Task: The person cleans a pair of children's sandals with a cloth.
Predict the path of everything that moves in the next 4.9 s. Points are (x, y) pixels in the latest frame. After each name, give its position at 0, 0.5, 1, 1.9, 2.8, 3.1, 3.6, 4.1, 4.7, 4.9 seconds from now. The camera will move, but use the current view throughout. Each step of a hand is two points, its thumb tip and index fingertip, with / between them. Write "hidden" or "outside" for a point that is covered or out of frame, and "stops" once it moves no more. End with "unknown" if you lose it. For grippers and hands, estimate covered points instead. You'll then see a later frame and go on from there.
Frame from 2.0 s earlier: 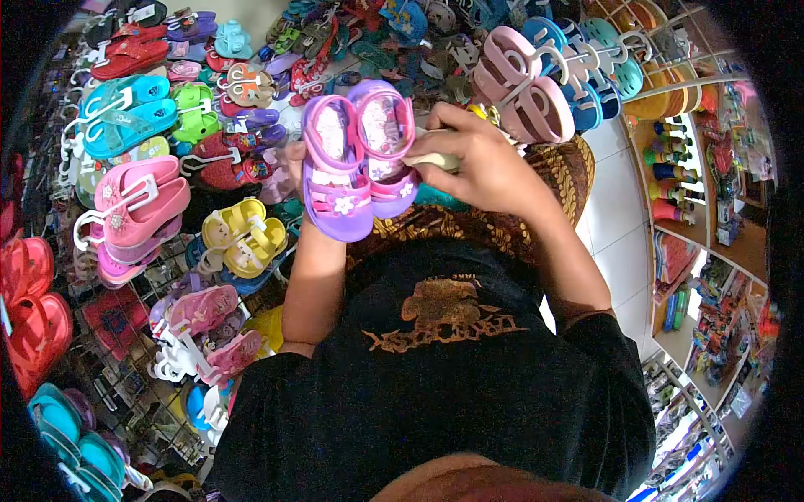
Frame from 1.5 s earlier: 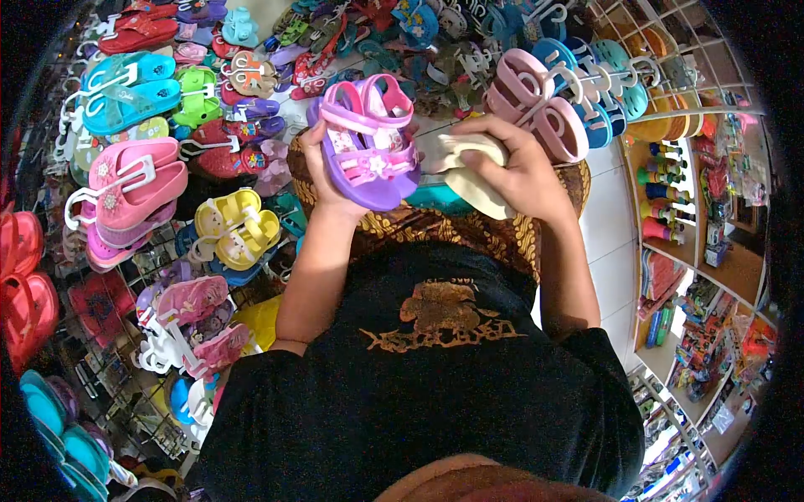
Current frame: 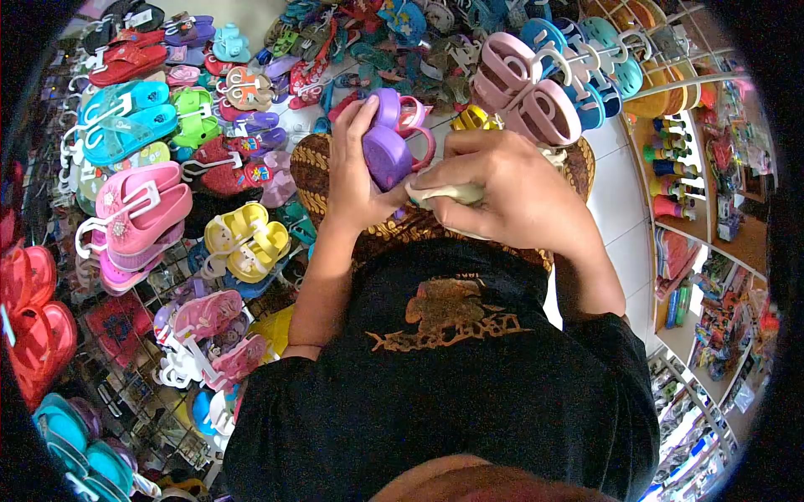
purple and pink child's sandal: (387, 157) (326, 179) (380, 213) (394, 294) (407, 291) (406, 287) (402, 172) (466, 158) (451, 189) (461, 140)
purple and pink child's sandal: (400, 113) (377, 149) (440, 218) (460, 269) (474, 253) (464, 237) (423, 281) (406, 236) (403, 204) (416, 197)
pale yellow cloth: (450, 197) (476, 179) (480, 193) (509, 233) (544, 222) (534, 219) (505, 290) (489, 241) (506, 201) (462, 195)
left hand: (423, 176)/(374, 97) (266, 153)/(348, 108) (341, 161)/(415, 166) (404, 288)/(481, 242) (439, 264)/(480, 229) (416, 251)/(468, 208) (369, 158)/(390, 132) (384, 158)/(453, 172) (381, 181)/(446, 158) (399, 174)/(445, 150)
right hand: (440, 197)/(428, 173) (467, 171)/(451, 136) (482, 189)/(463, 159) (495, 234)/(477, 212) (537, 232)/(520, 203) (532, 214)/(516, 195) (507, 305)/(472, 278) (477, 234)/(461, 208) (497, 179)/(488, 160) (460, 192)/(462, 170)

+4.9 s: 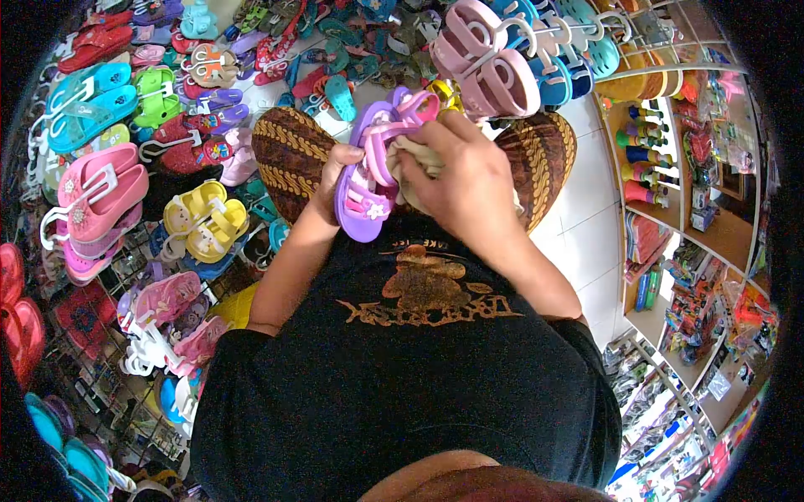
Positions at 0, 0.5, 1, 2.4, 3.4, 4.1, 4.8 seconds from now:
purple and pink child's sandal: (417, 110) hidden hidden (403, 136) (404, 108) (411, 124) (436, 118)
purple and pink child's sandal: (368, 169) (374, 152) (389, 154) (333, 162) (357, 171) (356, 176) (307, 122)
pale yellow cloth: (415, 166) (434, 181) (409, 145) (442, 209) (409, 151) (425, 211) (469, 201)
left hand: (350, 145)/(401, 121) (369, 158)/(393, 116) (416, 190)/(411, 118) (318, 134)/(371, 121) (334, 114)/(392, 109) (323, 119)/(380, 114) (287, 112)/(327, 63)
right hand: (412, 163)/(415, 140) (429, 177)/(412, 156) (423, 155)/(412, 137) (438, 197)/(421, 175) (418, 150)/(408, 116) (434, 202)/(394, 180) (473, 181)/(458, 151)

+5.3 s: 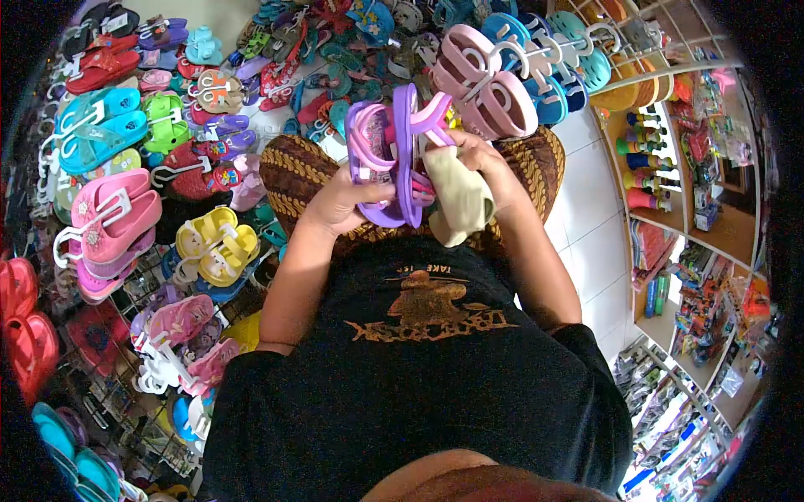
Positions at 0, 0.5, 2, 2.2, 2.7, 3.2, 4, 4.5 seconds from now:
purple and pink child's sandal: (416, 153) (390, 121) (356, 119) (352, 148) (412, 123) (379, 136) (382, 153) (368, 123)
purple and pink child's sandal: (371, 163) (353, 150) (325, 141) (315, 153) (338, 168) (313, 152) (329, 168) (319, 141)
pale yellow cloth: (457, 197) (446, 174) (395, 192) (422, 190) (422, 199) (409, 229) (448, 200) (446, 192)
left hand: (386, 186)/(400, 152) (378, 167)/(376, 136) (344, 155)/(362, 138) (341, 172)/(354, 141) (345, 206)/(363, 119) (255, 159)/(306, 99) (295, 181)/(325, 116) (284, 138)/(313, 103)
right hand: (456, 164)/(427, 139) (447, 152)/(435, 129) (390, 177)/(383, 155) (417, 164)/(409, 148) (427, 188)/(434, 168) (424, 219)/(416, 192) (445, 183)/(428, 165) (442, 175)/(422, 155)

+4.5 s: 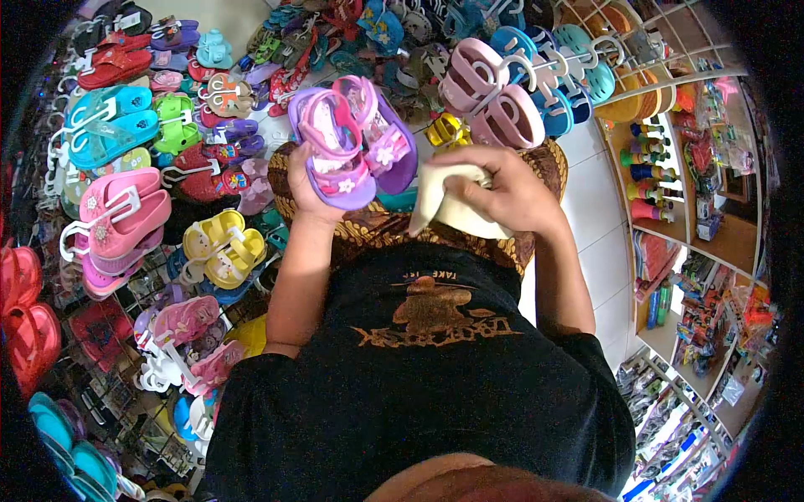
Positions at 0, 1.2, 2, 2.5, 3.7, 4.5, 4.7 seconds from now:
purple and pink child's sandal: (379, 132) (388, 106) (386, 106) (394, 150) (408, 204) (392, 183) (392, 185)
purple and pink child's sandal: (330, 148) (344, 126) (378, 173) (396, 207) (363, 209) (352, 189) (357, 198)
pale yellow cloth: (455, 201) (394, 215) (432, 143) (485, 167) (433, 179) (446, 161) (409, 154)
left hand: (297, 144)/(326, 110) (326, 127)/(339, 102) (376, 202)/(389, 133) (381, 231)/(407, 171) (332, 225)/(384, 187) (326, 161)/(354, 150) (334, 161)/(361, 153)
right hand: (451, 184)/(432, 164) (387, 198)/(385, 185) (411, 142)/(422, 131) (485, 147)/(476, 125) (416, 146)/(412, 141) (439, 145)/(443, 127) (417, 171)/(409, 146)

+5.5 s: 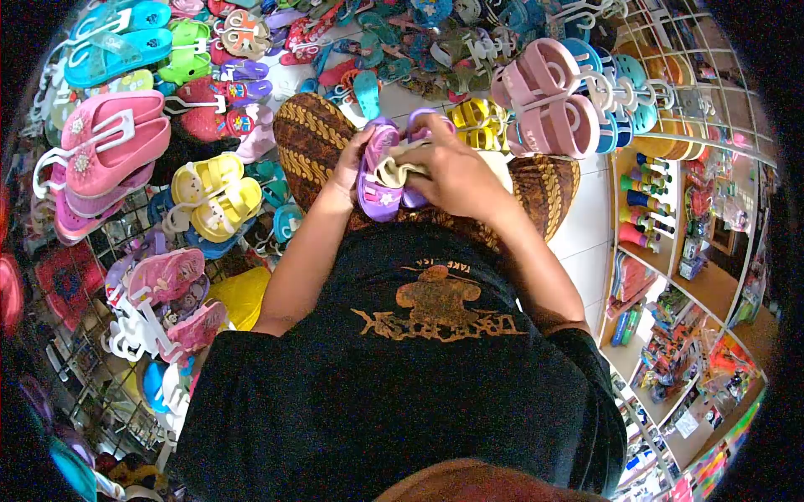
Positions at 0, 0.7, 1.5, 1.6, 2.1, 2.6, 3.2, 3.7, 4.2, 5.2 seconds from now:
purple and pink child's sandal: (425, 132) hidden hidden hidden hidden hidden (448, 153) hidden hidden (437, 98)
purple and pink child's sandal: (379, 172) (382, 175) (416, 196) (422, 195) (424, 203) (432, 183) (382, 126) (382, 133) (375, 116) (342, 75)
pale yellow cloth: (404, 163) (417, 171) (418, 141) (426, 134) (432, 149) (473, 156) (485, 158) (427, 117) (439, 126) (489, 170)
left hand: (370, 125)/(402, 128) (377, 133)/(408, 137) (412, 152)/(430, 157) (422, 156)/(437, 165) (424, 160)/(442, 160) (443, 196)/(444, 154) (337, 88)/(406, 95) (354, 79)/(388, 72) (342, 70)/(379, 62) (301, 50)/(368, 52)
right hand: (413, 179)/(392, 155) (417, 185)/(401, 164) (431, 154)/(426, 139) (438, 146)/(431, 144) (438, 161)/(428, 144) (491, 129)/(464, 125) (510, 108)/(485, 100) (428, 125)/(443, 108) (427, 127)/(436, 115) (493, 111)/(478, 132)

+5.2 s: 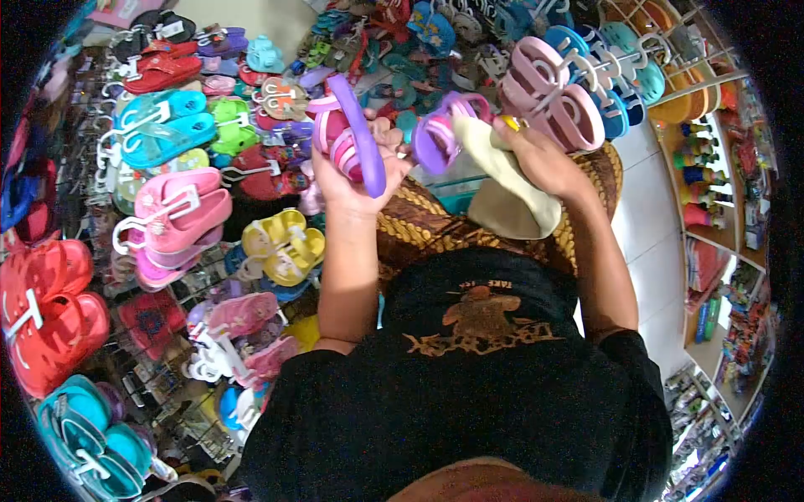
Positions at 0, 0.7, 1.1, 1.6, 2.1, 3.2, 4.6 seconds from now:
purple and pink child's sandal: (447, 129) (445, 160) (446, 141) (444, 140) (444, 151) (345, 147) (422, 145)
purple and pink child's sandal: (349, 136) (380, 171) (369, 145) (383, 146) (388, 160) (312, 174) (366, 148)
pale yellow cloth: (509, 186) (500, 197) (507, 200) (514, 195) (519, 198) (462, 240) (494, 118)
left hand: (313, 122)/(362, 112) (352, 154)/(424, 149) (312, 126)/(360, 114) (392, 152)/(370, 124) (426, 168)/(404, 128) (304, 166)/(329, 110) (390, 156)/(380, 124)
right hand: (492, 129)/(493, 151) (461, 140)/(438, 156) (479, 150)/(456, 112) (478, 147)/(455, 105) (479, 162)/(447, 109) (442, 236)/(436, 213) (492, 130)/(468, 127)

